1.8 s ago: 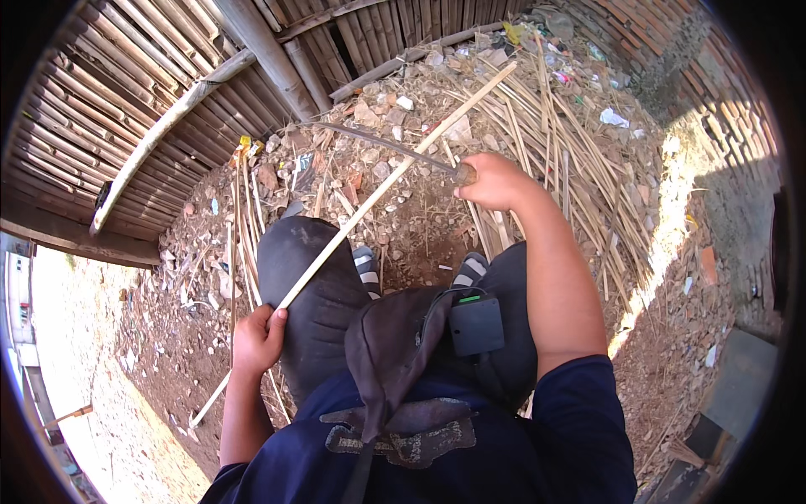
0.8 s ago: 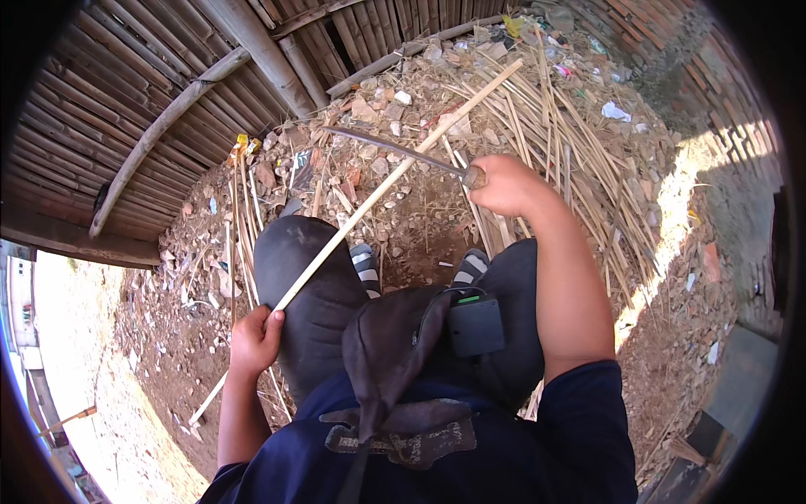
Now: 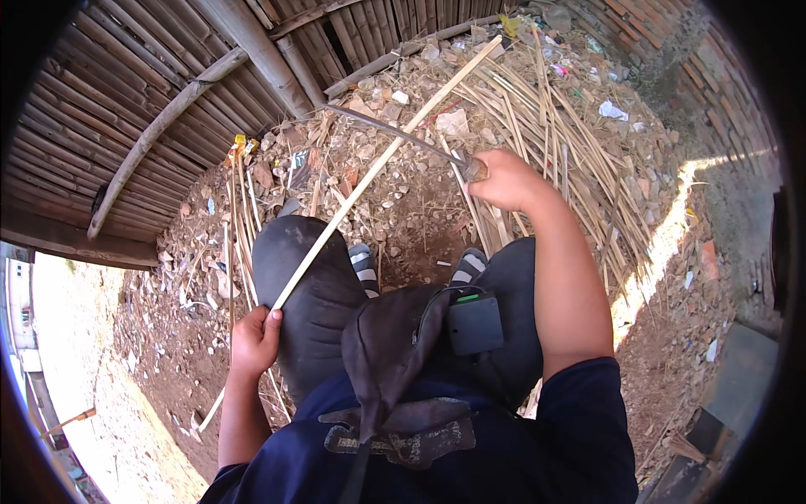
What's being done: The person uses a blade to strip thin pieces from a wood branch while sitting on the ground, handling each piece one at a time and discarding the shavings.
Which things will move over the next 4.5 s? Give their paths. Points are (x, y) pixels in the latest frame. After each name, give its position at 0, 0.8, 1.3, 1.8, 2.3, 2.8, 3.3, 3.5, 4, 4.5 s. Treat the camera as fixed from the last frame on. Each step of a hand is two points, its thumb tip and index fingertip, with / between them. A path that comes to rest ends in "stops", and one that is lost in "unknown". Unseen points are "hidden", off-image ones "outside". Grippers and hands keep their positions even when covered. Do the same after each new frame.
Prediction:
machete: (405, 136) (423, 122) (412, 131) (412, 126) (409, 126) (438, 95) (446, 83) (442, 88) (535, 40) (586, 221)
pale bamboo strip: (338, 219) (341, 224) (336, 222) (336, 224) (338, 226) (331, 227) (238, 192) (234, 232) hidden hidden
left hand: (277, 310)/(267, 331) (278, 311)/(267, 330) (279, 311)/(267, 330) (277, 310)/(265, 330) (279, 310)/(267, 330) (276, 312)/(265, 330) (251, 340)/(239, 325) (256, 353)/(245, 344) (270, 332)/(262, 323) (270, 349)/(264, 343)
right hand: (470, 189)/(473, 166) (472, 181)/(474, 156) (470, 186)/(475, 159) (469, 178)/(469, 152) (469, 175)/(469, 155) (477, 154)/(483, 144) (479, 145)/(492, 143) (472, 148)/(488, 142) (531, 118)/(544, 120) (567, 262)/(576, 264)

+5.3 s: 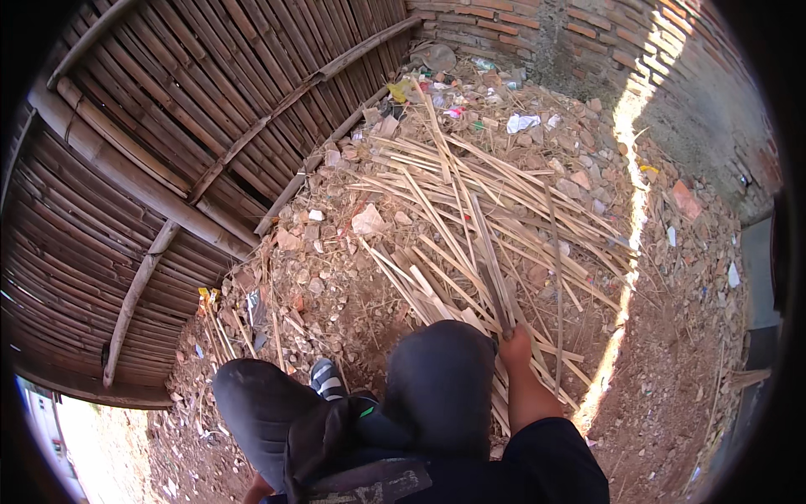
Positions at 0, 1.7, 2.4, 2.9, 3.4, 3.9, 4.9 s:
machete: (494, 292) (496, 267) (493, 332) (502, 325) (511, 317) (520, 310) hidden
greyish bamboo strip: hidden (487, 219) (493, 302) (493, 302) (493, 302) (493, 302) hidden
right hand: (506, 335)/(510, 329) (527, 331)/(538, 304) (500, 375)/(503, 371) (489, 365)/(494, 364) (493, 382)/(500, 381) (525, 353)/(534, 347) (503, 376)/(509, 376)

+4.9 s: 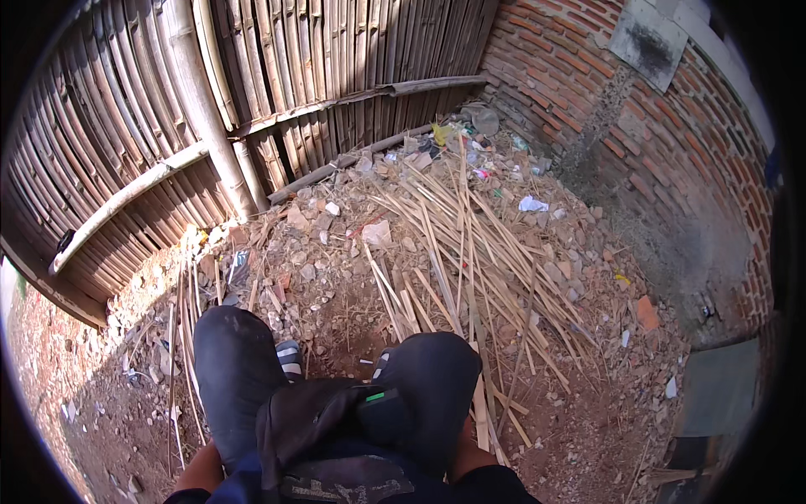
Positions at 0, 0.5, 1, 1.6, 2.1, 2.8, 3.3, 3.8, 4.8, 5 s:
machete: hidden hidden hidden (474, 345) (373, 405) (350, 423) (425, 340) (295, 270) (375, 239) (318, 249)
tan bamboo strip with a node: (481, 422) (481, 422) (508, 392) (493, 447) (433, 419) (425, 423) (317, 261) (298, 283) (303, 278) (309, 292)
left hand: (237, 424)/(237, 425) (239, 423)/(240, 424) (229, 404)/(232, 404) (207, 344)/(203, 333) (302, 367)/(307, 336) (301, 404)/(296, 392) (203, 396)/(201, 402) (209, 415)/(207, 426) (197, 415)/(194, 418) (198, 411)/(195, 414)
right hand: (450, 411)/(454, 413) (452, 412)/(455, 413) (489, 416)/(494, 410) (500, 402)/(508, 388) (449, 441)/(448, 424) (435, 443)/(432, 428) (456, 398)/(470, 386) (354, 305)/(364, 284) (375, 269)/(390, 255) (361, 289)/(371, 271)

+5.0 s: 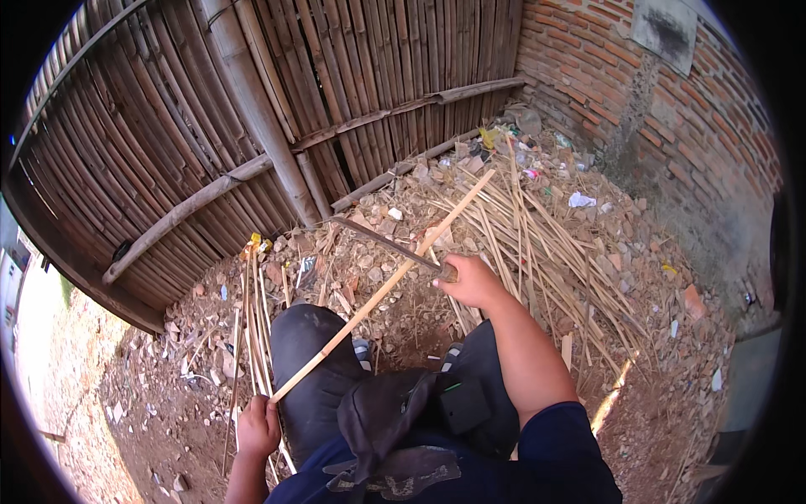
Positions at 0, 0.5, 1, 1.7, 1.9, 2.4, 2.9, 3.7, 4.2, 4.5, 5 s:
machete: (395, 247) (376, 272) (382, 265) (429, 256) (399, 252) (399, 241) (400, 241) (398, 245) (386, 260) (393, 256) (393, 256)
left hand: (272, 405)/(268, 409) (287, 397)/(278, 407) (286, 394)/(278, 405) stops
right hand: (437, 282)/(445, 265) (426, 301)/(434, 284) (427, 298)/(436, 280) (431, 287)/(440, 266) (426, 291)/(437, 272) (428, 285)/(441, 270) (432, 284)/(440, 270) (432, 286)/(441, 271) stops

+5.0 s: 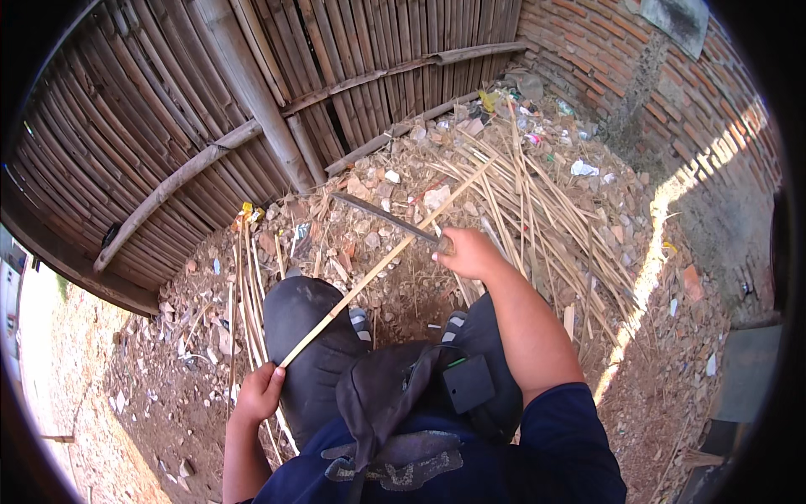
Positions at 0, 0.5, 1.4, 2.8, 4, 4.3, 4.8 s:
machete: (393, 220) (391, 219) (392, 218) (371, 248) (376, 234) (376, 234) (383, 223)

